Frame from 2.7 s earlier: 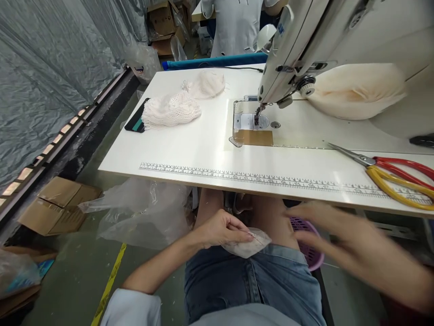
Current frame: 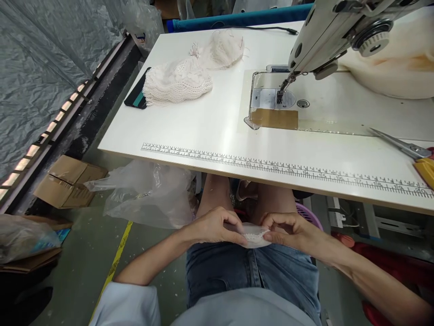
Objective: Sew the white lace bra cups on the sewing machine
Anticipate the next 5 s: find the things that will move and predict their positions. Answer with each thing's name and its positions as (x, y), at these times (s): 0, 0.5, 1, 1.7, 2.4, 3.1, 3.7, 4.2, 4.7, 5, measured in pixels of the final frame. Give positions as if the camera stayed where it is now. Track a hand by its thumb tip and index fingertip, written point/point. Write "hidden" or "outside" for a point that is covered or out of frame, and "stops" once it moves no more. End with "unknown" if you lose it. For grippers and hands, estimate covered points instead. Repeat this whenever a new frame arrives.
mesh-lined white lace bra cup: (253, 235) (255, 242) (258, 241) (254, 239) (260, 240) (257, 241) (194, 139) (217, 27) (219, 43) (221, 40)
left hand: (252, 246)/(249, 241) (253, 253)/(256, 242) (257, 247)/(258, 244) (255, 244)/(255, 243) (253, 246)/(254, 241) (245, 243)/(248, 239) (149, 136)/(181, 131) (193, 17)/outside (196, 46)/(202, 34) (189, 74)/(198, 76)
right hand: (263, 235)/(263, 240) (265, 241)/(265, 245) (265, 248)/(260, 244) (260, 240)/(261, 246) (266, 238)/(266, 240) (270, 238)/(271, 241) (212, 87)/(221, 107) outside (236, 19)/(245, 12) (208, 37)/(208, 36)

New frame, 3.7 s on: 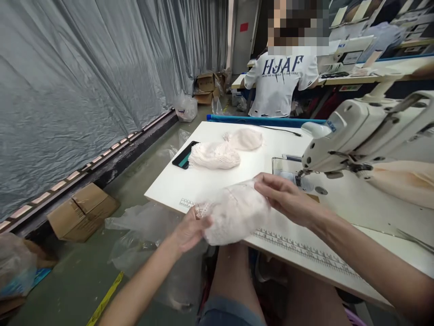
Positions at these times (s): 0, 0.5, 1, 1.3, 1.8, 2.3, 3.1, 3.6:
mesh-lined white lace bra cup: (234, 212) (245, 129) (246, 136) stops
white lace cup piece: hidden hidden hidden hidden hidden (217, 153) (198, 139) (285, 210)
white lace cup piece: hidden hidden hidden hidden hidden (229, 154) (337, 192) (390, 247)
left hand: (207, 209)/(222, 201) (231, 124)/(227, 115) (232, 139)/(236, 133) (225, 154)/(231, 156) (225, 150)/(226, 152) (229, 150)/(221, 151) (195, 127)/(200, 131) (295, 225)/(289, 221)
right hand: (256, 185)/(257, 193) (258, 114)/(259, 116) (258, 125)/(263, 122) (241, 136)/(240, 135) (235, 161)/(235, 157) (239, 148)/(236, 148) (367, 164)/(359, 157) (432, 249)/(402, 225)

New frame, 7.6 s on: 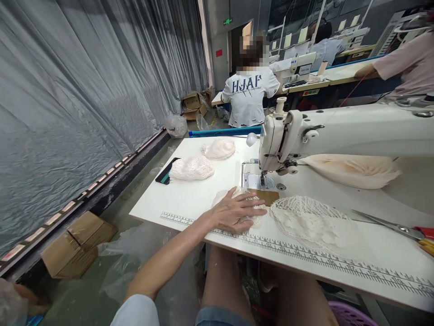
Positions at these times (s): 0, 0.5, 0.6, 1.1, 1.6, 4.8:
white lace cup piece: (237, 206) (237, 206) (237, 206) (243, 210) (248, 208) (248, 208)
white lace cup piece: (312, 224) (312, 224) (312, 224) (304, 218) (307, 219) (310, 220)
left hand: (252, 223)/(267, 213) (253, 223)/(267, 213) (253, 223)/(267, 213) (258, 230)/(267, 204) (242, 202)/(245, 193) unknown

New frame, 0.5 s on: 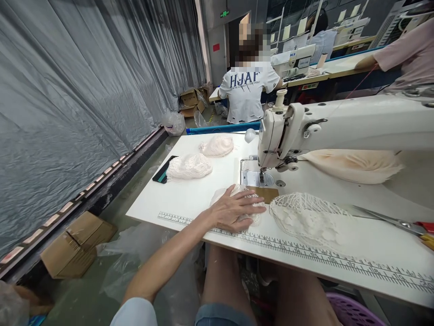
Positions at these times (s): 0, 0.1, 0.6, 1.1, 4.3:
white lace cup piece: (236, 205) (236, 205) (242, 208) (247, 205) (247, 205)
left hand: (252, 221)/(267, 210) (252, 220)/(266, 210) (258, 228)/(266, 201) (241, 200)/(244, 190) unknown

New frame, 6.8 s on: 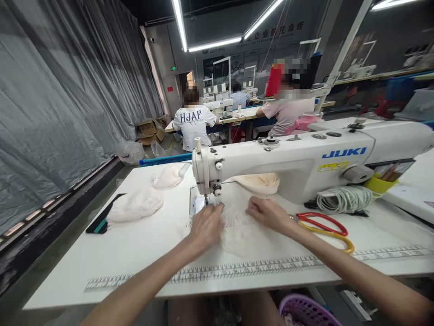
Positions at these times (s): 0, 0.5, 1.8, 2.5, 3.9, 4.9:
scissors with red and yellow handles: (309, 225) (310, 222) (305, 210) stops
white lace cup piece: (195, 232) (195, 232) (195, 232) (195, 232) (195, 232) (196, 242)
white lace cup piece: (241, 235) (241, 235) (241, 235) (241, 235) (241, 235) (256, 225)
sheer mesh lining piece: (240, 228) (245, 234) (243, 237) (243, 237) (243, 237) (259, 227)
sheer mesh lining piece: hidden hidden (269, 203) (261, 271) (181, 221) (190, 249)
left hand: (221, 223)/(226, 211) (227, 238)/(235, 229) (266, 191)/(266, 187) (279, 254)/(265, 263) (156, 211)/(170, 211) (191, 230)/(184, 230)
right hand: (248, 207)/(255, 212) (302, 221)/(302, 215) (291, 185)/(283, 188) (266, 207)/(266, 219) (202, 222)/(194, 222) (232, 231)/(227, 217)

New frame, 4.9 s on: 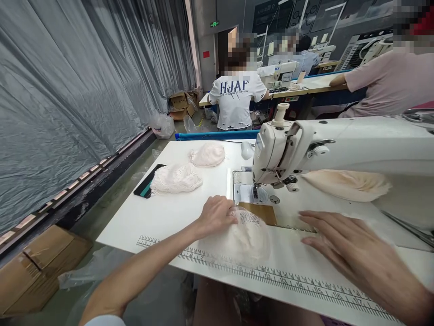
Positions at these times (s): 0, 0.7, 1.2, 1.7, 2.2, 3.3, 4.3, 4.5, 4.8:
white lace cup piece: (244, 234) (258, 238) (259, 224) (262, 218) (256, 209) (259, 199) (259, 194) (257, 189) (252, 181)
white lace cup piece: (336, 237) (352, 233) stops
sheer mesh lining piece: (339, 241) (358, 237) stops
sheer mesh lining piece: (237, 239) (256, 249) (256, 236) (260, 231) (256, 219) (261, 207) (260, 201) (258, 195) (254, 187)
left hand: (239, 220)/(230, 217) (260, 213)/(253, 216) (259, 204)/(263, 202) (253, 206)/(260, 206) (247, 190)/(252, 192) (256, 213)/(262, 217) (260, 214)/(265, 214) (255, 206)/(262, 204) (253, 200)/(262, 198)
right hand: (304, 239)/(295, 218) (267, 214)/(265, 213) (271, 217)/(265, 214) (271, 215)/(265, 211) (270, 204)/(261, 193) (284, 213)/(270, 220) (275, 219)/(267, 215) (273, 212)/(264, 200) (274, 207)/(263, 190)

